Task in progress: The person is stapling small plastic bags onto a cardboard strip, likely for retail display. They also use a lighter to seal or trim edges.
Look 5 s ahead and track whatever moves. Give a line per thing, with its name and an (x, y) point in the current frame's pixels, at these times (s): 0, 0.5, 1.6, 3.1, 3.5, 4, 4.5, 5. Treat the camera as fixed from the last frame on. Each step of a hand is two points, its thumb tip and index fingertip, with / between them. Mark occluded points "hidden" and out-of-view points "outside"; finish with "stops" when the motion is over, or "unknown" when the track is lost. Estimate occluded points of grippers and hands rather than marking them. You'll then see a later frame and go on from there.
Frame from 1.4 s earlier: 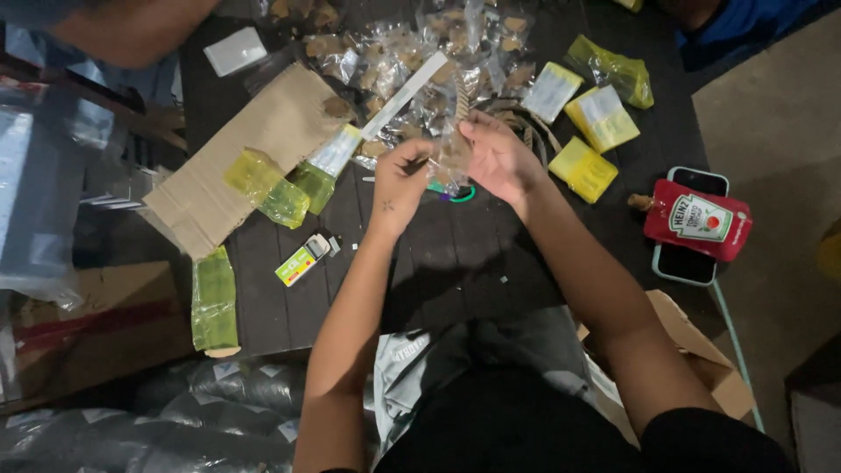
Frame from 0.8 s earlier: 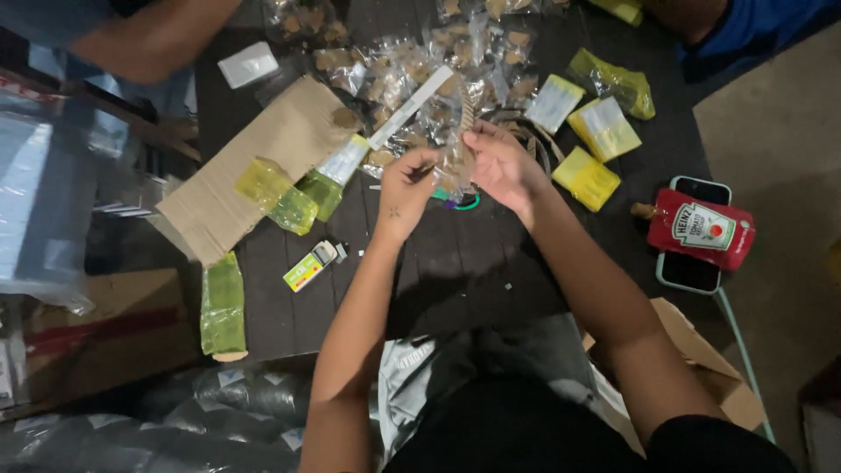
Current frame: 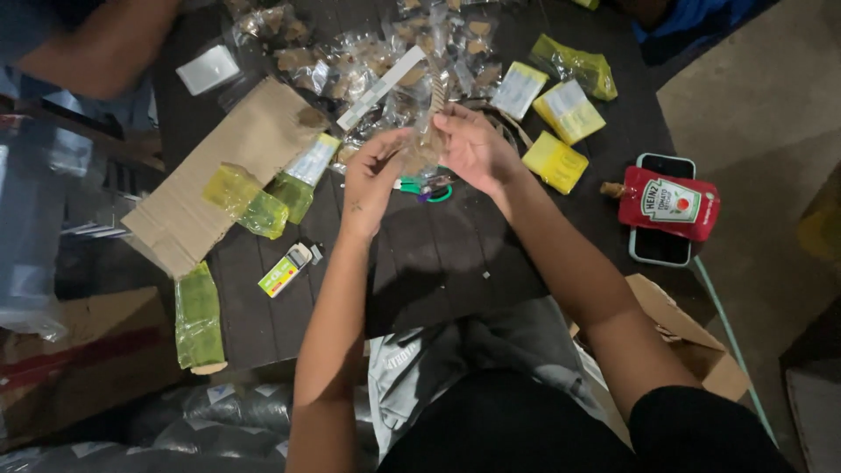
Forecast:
cardboard strip with small plastic bags: (435, 105) (413, 111) (410, 116) (418, 116) (432, 101) (423, 102) (413, 108) (416, 110)
left hand: (407, 156)/(409, 131) (375, 138)/(367, 134) (358, 131)/(387, 120) (403, 148)/(394, 117) (391, 148)/(405, 152) (410, 152)/(412, 139) (399, 147)/(402, 146) (415, 162)/(406, 128)
right hand: (434, 119)/(438, 121) (433, 110)/(432, 109) (444, 111)/(419, 104) (432, 111)/(405, 113) (433, 109)/(444, 133) (424, 115)/(440, 138) (411, 135)/(413, 121) (423, 127)/(420, 114)

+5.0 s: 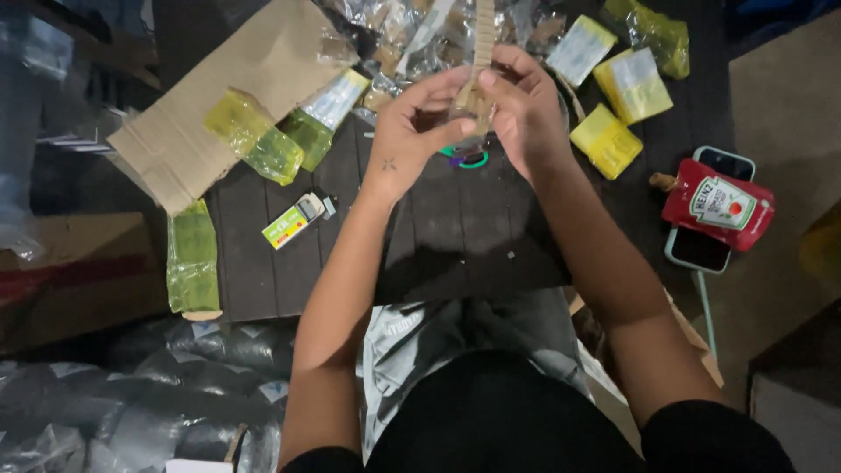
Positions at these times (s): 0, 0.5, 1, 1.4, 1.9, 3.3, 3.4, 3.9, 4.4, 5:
cardboard strip with small plastic bags: (481, 55) (475, 51) (461, 56) (433, 49) (430, 54) (483, 70) (484, 67) (486, 71) (487, 69) (331, 53)
purple and metal stapler: (469, 151) (469, 151) (469, 151) (469, 151) (473, 118) (488, 109) (488, 107) (484, 105) (483, 97) (447, 144)
left hand: (471, 119)/(465, 75) (458, 111)/(461, 68) (446, 96)/(448, 86) (417, 85)/(423, 78) (419, 90)/(420, 81) (453, 113)/(455, 110) (454, 114)/(456, 112) (444, 117)/(454, 117) (446, 115)/(453, 117) (340, 73)/(308, 20)
right hand: (483, 78)/(480, 61) (487, 73)/(488, 83) (485, 88)/(485, 51) (437, 179)/(430, 121) (459, 152)/(456, 113) (467, 131)/(465, 99) (468, 132)/(477, 108) (462, 133)/(460, 105) (454, 112)/(478, 116) (434, 172)/(431, 130)

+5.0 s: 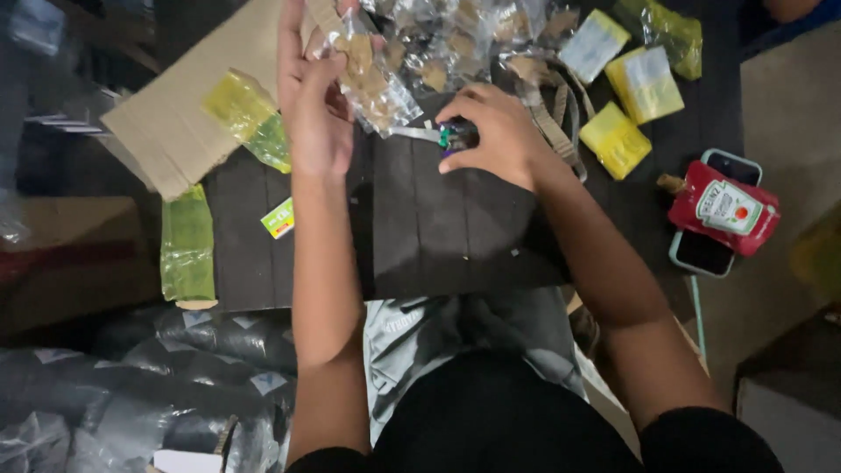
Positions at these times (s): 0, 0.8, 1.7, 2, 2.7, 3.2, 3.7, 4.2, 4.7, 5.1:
cardboard strip with small plastic bags: (339, 37) (387, 43) (397, 51) (399, 48) (431, 52) (472, 49) (488, 56) (501, 58) (456, 41) (448, 38)
purple and metal stapler: (460, 137) (448, 153) (448, 153) (448, 153) (448, 153) (448, 153) (448, 153) (459, 139) (467, 129) (463, 128)
small clear bag with brown pieces: (528, 71) (520, 72) (494, 81) (511, 71) (500, 96) (473, 116) (474, 124) (474, 126) (436, 108) (431, 108)
left hand: (348, 58)/(317, 1) (382, 59)/(380, 4) (401, 72)/outside (393, 67)/outside (436, 83)/(436, 25) (455, 88)/(453, 29) (474, 107)/(478, 52) (479, 103)/(478, 51) (434, 77)/(439, 74) (429, 78)/(433, 72)
right hand: (439, 165)/(438, 123) (512, 75)/(512, 74) (493, 80)/(499, 47) (508, 64)/(508, 66) (507, 83)/(515, 87) (481, 81)/(484, 78) (478, 83)/(493, 56) (477, 84)/(497, 82) (459, 146)/(459, 102) (458, 150)/(459, 116)

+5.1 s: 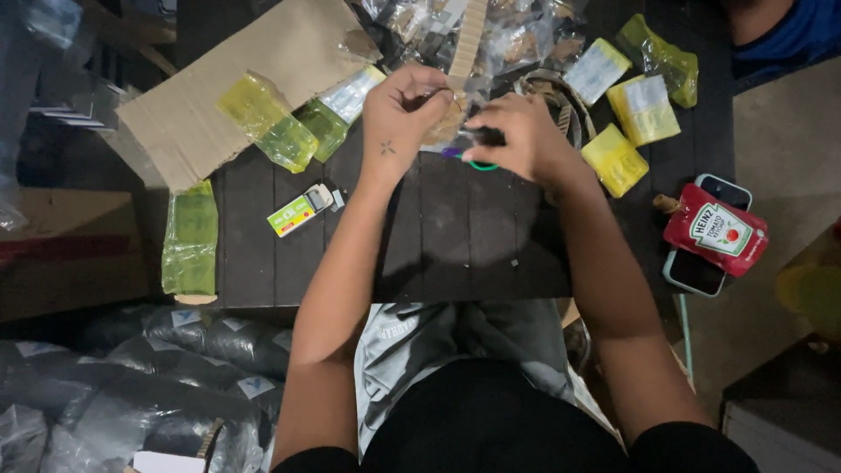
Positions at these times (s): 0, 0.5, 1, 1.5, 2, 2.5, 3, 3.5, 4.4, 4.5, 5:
cardboard strip with small plastic bags: (465, 55) (480, 60) (498, 71) (506, 73) (507, 78) (464, 52) (392, 60) (378, 63) (388, 33) (383, 32) (399, 35)
purple and metal stapler: (473, 141) (519, 102) (514, 112) (518, 114) (512, 116) (516, 97) (485, 129) stops
small clear bag with brown pieces: (445, 120) (459, 124) (464, 133) (463, 140) (459, 146) (447, 126) (415, 94) (399, 97) (429, 92) (423, 89) (423, 80)
small clear bag with brown pieces: hidden hidden hidden hidden hidden hidden hidden hidden (476, 90) (461, 101) (437, 130)
left hand: (444, 92)/(448, 86) (456, 106)/(457, 105) (464, 121)/(471, 121) (469, 120)/(469, 106) (468, 127)/(466, 88) (454, 100)/(438, 63) (381, 59)/(369, 28) (353, 53)/(336, 8) (396, 61)/(379, 4) (389, 58)/(372, 5) (379, 59)/(378, 6)
right hand: (466, 162)/(468, 130) (505, 118)/(493, 83) (482, 135)/(496, 110) (481, 138)/(491, 119) (472, 142)/(494, 130) (482, 121)/(491, 87) (460, 160)/(468, 112) (427, 156)/(414, 152) (487, 93)/(481, 76) (476, 101)/(467, 88) (440, 139)/(435, 120)

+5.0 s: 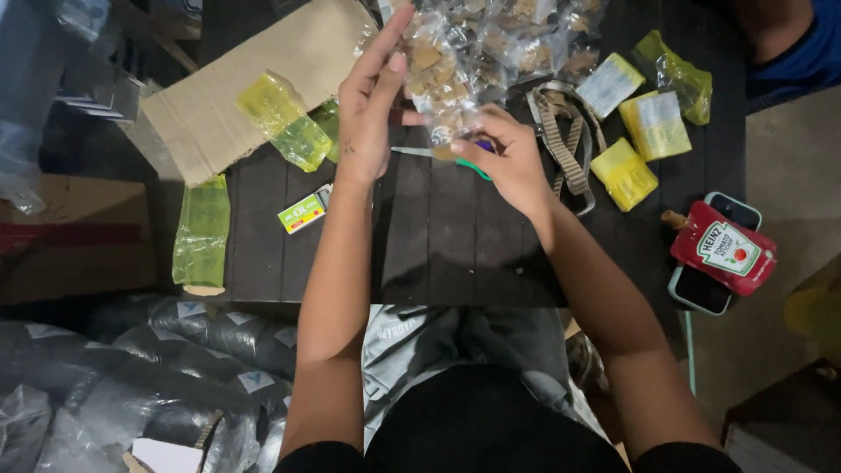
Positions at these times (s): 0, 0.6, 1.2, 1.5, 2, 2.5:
cardboard strip with small plastic bags: (420, 42) (442, 41) (475, 58) (468, 55) (500, 59) (512, 70)
small clear bag with brown pieces: (442, 87) (455, 81) (463, 104) (466, 112) hidden hidden
small clear bag with brown pieces: (452, 135) (466, 124) (477, 124) (539, 85) (492, 124) (496, 131)
left hand: (400, 64)/(401, 14) (427, 75)/(441, 30) (461, 96)/(472, 49) (451, 89)/(452, 37) (464, 108)/(491, 70) (498, 121)/(494, 66)
right hand: (454, 144)/(450, 126) (470, 134)/(463, 96) (504, 107)/(489, 68) (558, 83)/(566, 58) (505, 109)/(510, 104) (511, 106)/(521, 107)

